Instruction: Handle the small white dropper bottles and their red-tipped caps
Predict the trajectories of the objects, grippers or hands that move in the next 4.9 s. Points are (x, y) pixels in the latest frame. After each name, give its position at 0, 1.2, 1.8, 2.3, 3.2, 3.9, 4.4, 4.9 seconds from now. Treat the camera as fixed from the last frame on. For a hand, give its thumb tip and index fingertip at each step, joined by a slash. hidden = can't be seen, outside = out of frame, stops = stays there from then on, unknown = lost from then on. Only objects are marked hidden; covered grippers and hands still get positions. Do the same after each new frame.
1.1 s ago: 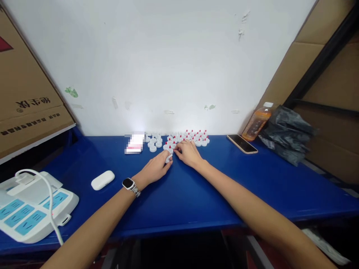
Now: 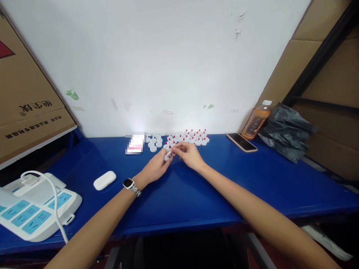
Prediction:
white dropper nozzle: (168, 156) (165, 156) (167, 157) (185, 149) (186, 154) stops
left hand: (173, 158)/(170, 159) (171, 157)/(170, 155) (172, 159)/(173, 154) (176, 162)/(174, 149) (168, 159)/(164, 163) (176, 159)/(173, 158) (176, 161)/(171, 164) (175, 161)/(170, 163)
right hand: (172, 149)/(173, 150) (176, 152)/(175, 151) (176, 153)/(175, 151) (185, 148)/(184, 149) (169, 136)/(169, 135) (174, 147)/(175, 151) (179, 154)/(179, 155) (179, 155)/(180, 156)

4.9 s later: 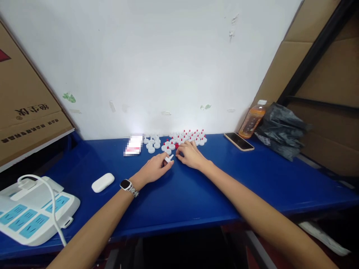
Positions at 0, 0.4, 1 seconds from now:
right hand: (177, 155)/(178, 156) (173, 148)/(174, 150) (170, 151)/(172, 155)

